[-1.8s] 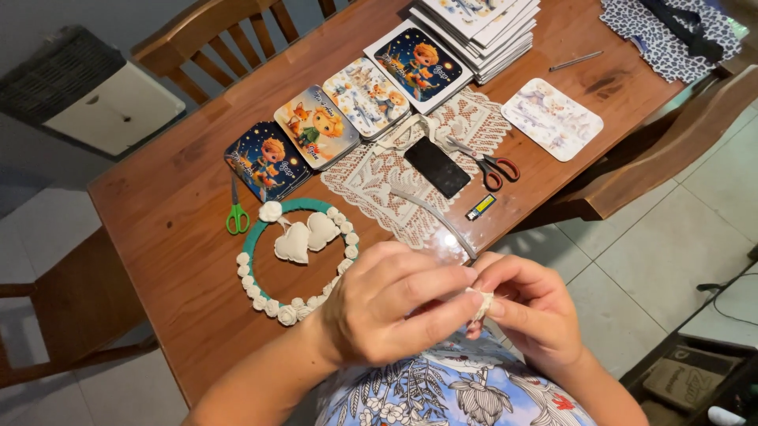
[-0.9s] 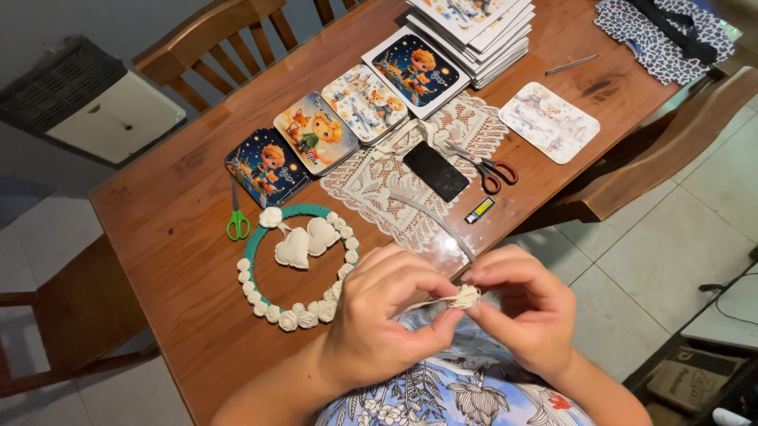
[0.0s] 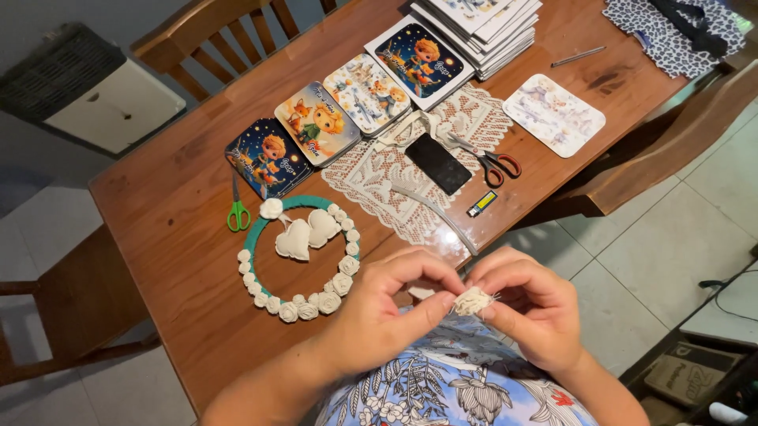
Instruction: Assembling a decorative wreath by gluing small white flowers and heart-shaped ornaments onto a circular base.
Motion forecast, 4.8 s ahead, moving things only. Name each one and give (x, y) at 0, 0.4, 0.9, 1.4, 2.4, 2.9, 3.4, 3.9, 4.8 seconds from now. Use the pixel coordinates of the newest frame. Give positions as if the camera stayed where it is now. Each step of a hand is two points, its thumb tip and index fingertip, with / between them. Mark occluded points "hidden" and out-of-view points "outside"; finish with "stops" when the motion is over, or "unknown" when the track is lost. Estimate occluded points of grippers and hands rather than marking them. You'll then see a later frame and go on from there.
white fabric rose with loose ribbon tail: (471, 302) (473, 299) (465, 291) (479, 302) (474, 298) (481, 271) (481, 261) (460, 269) hidden
left hand: (453, 297)/(459, 293) (467, 312)/(459, 294) (458, 302)/(455, 286) (463, 292)/(464, 298) (473, 314)/(465, 289) (467, 283)/(446, 256) (468, 279)/(477, 263) (456, 276)/(462, 270) unknown
right hand: (482, 308)/(482, 294) (480, 306)/(475, 287) (472, 293)/(462, 279) (492, 307)/(486, 292) (477, 304)/(476, 286) (484, 279)/(489, 266) (480, 296)/(480, 274) (486, 284)/(465, 271) outside

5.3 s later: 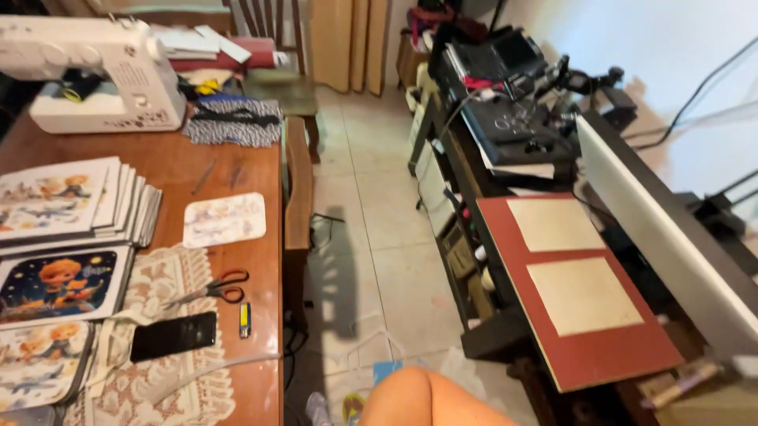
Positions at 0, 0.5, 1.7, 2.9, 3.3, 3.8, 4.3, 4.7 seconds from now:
yellow and black lighter: (245, 319) (245, 319) (244, 332) (283, 329) (307, 357) stops
right hand: (537, 378)/(498, 380) outside (250, 328)/(253, 328) (272, 341)/(288, 330) (302, 347)/(308, 363) (306, 350)/(305, 368) stops

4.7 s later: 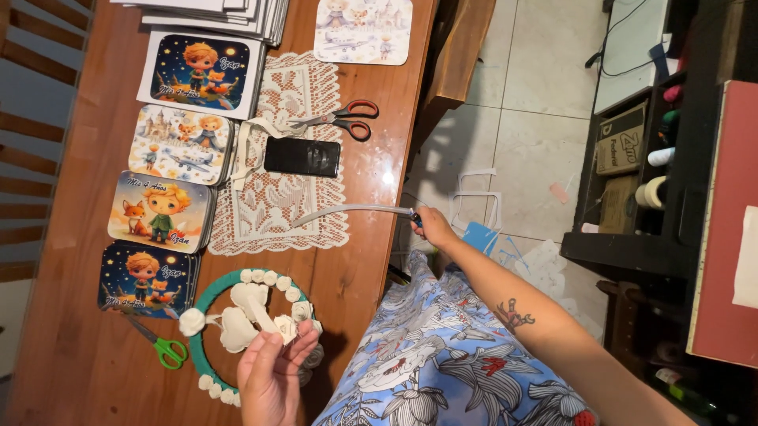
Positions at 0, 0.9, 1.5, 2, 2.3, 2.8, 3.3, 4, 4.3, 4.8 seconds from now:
white fabric rose with loose ribbon tail: (284, 329) (286, 329) (287, 329) (287, 329) (288, 330) (290, 330) (288, 327) (257, 330) (253, 335) (232, 362)
yellow and black lighter: (417, 219) (416, 218) (417, 218) (416, 217) (415, 218) (415, 217) (386, 198) (343, 170) stops
long translucent hot glue stick: (354, 207) (354, 207) (354, 207) (354, 207) (354, 207) (354, 207) (354, 207) (353, 203) (403, 166) (417, 274)
left hand: (278, 334)/(290, 329) (281, 334)/(290, 331) (280, 335)/(291, 329) (280, 336)/(292, 328) (280, 336)/(293, 328) (282, 337)/(295, 330) (281, 335)/(290, 332) (250, 343)/(264, 338) (243, 353)/(255, 341) (234, 381)/(243, 375)
right hand: (419, 211)/(413, 229) (419, 208)/(413, 228) (421, 207)/(415, 227) (422, 206)/(417, 228) (421, 206)/(417, 228) (421, 205)/(418, 227) (411, 176)/(415, 177) (372, 216)/(384, 209) (344, 228)/(350, 223) (271, 375)/(268, 359)

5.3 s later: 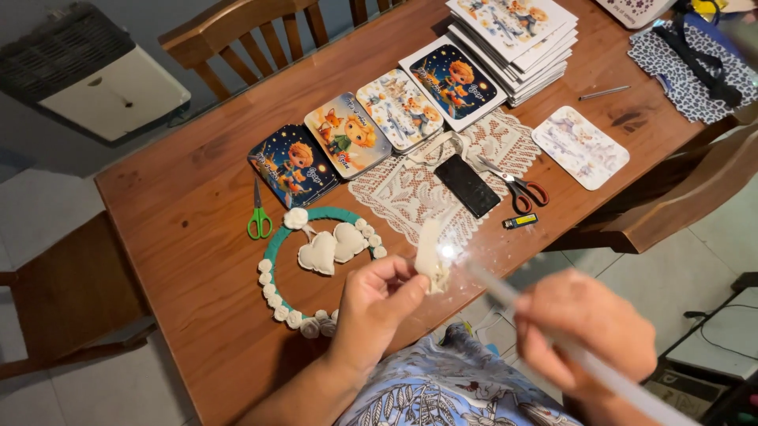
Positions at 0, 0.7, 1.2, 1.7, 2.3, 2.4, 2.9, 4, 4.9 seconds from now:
white fabric rose with loose ribbon tail: (435, 277) (432, 269) (434, 260) (435, 261) (440, 267) (435, 264) (419, 258) (437, 280) (440, 289)
long translucent hot glue stick: (580, 353) (540, 353) (521, 359) (526, 366) (610, 311) (609, 328) (598, 359) (580, 292) (508, 271)
left hand: (428, 280)/(429, 287) (419, 271)/(422, 272) (421, 265)/(424, 267) (427, 271)/(416, 284) (429, 271)/(430, 275) (425, 267)/(427, 271) (409, 264)/(413, 269) (424, 282)/(421, 279) (431, 289)/(426, 296)
right hand: (517, 304)/(517, 299) (496, 326)/(481, 314) (484, 330)/(467, 321) (481, 327)/(465, 310) (521, 291)/(522, 277) (511, 300)/(509, 283) (519, 330)/(513, 322) (530, 282)/(512, 270) (455, 271)/(468, 269)

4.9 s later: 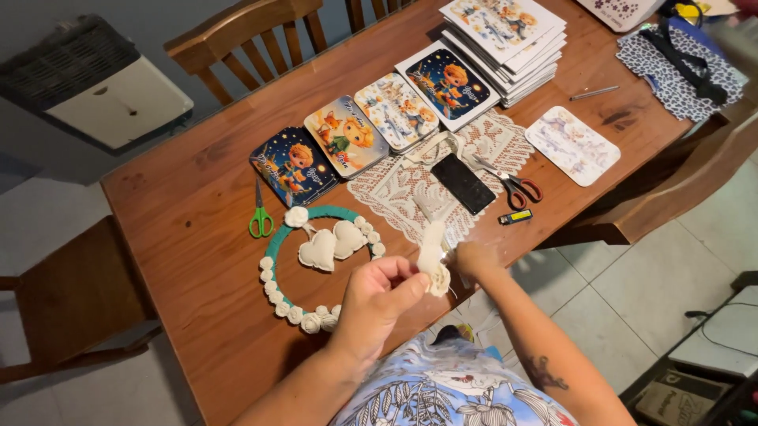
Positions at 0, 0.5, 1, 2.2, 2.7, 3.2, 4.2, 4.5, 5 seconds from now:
white fabric rose with loose ribbon tail: (436, 278) (442, 295) (448, 262) (465, 266) (473, 309) (477, 336) (469, 305) (469, 309) (468, 329)
long translucent hot glue stick: (496, 252) (457, 240) stops
left hand: (427, 278)/(422, 285) (432, 300)/(423, 301) (439, 265)/(436, 274) (432, 285)/(425, 263) (461, 298)/(456, 297) (469, 321)/(458, 330) (467, 313)/(469, 308) (473, 324)/(470, 299) (454, 317)/(450, 319)
right hand: (454, 271)/(466, 268) (453, 306)/(444, 262) (455, 283)/(446, 275) (468, 271)/(479, 269) (475, 311)/(482, 303) (481, 341)/(484, 324) (478, 321)/(481, 307) (476, 320)/(482, 309) (477, 335)/(480, 326)

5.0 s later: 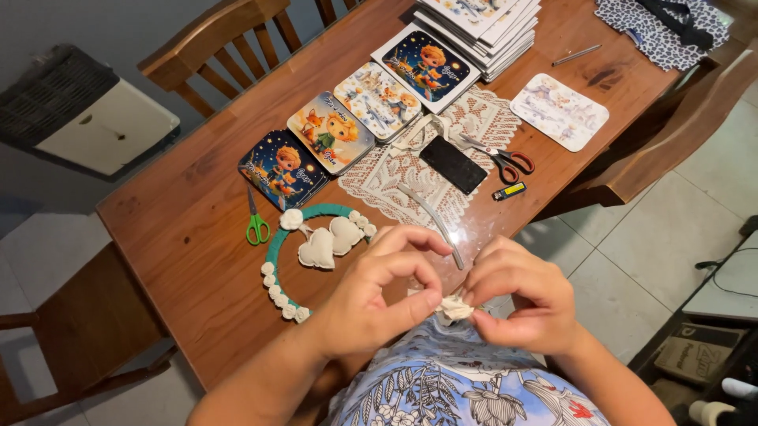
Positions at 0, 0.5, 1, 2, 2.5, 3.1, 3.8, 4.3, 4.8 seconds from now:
white fabric rose with loose ribbon tail: (455, 308) (456, 318) (459, 304) (467, 318) (466, 318) (461, 307) (458, 296) (454, 290) (458, 282)
left hand: (438, 298)/(435, 300) (448, 318)/(440, 303) (454, 310)/(450, 298) (448, 300)/(441, 306) (457, 306)/(436, 303) (461, 317)/(452, 307) (440, 293)/(443, 296) (438, 292)/(435, 293) (443, 284)/(440, 288)
right hand: (465, 312)/(468, 304) (463, 318)/(465, 313) (461, 310)/(469, 291) (480, 320)/(475, 309) (481, 317)/(474, 309) (471, 315)/(471, 297) (463, 304)/(466, 287) (464, 297)/(460, 283) (465, 290)/(462, 278)

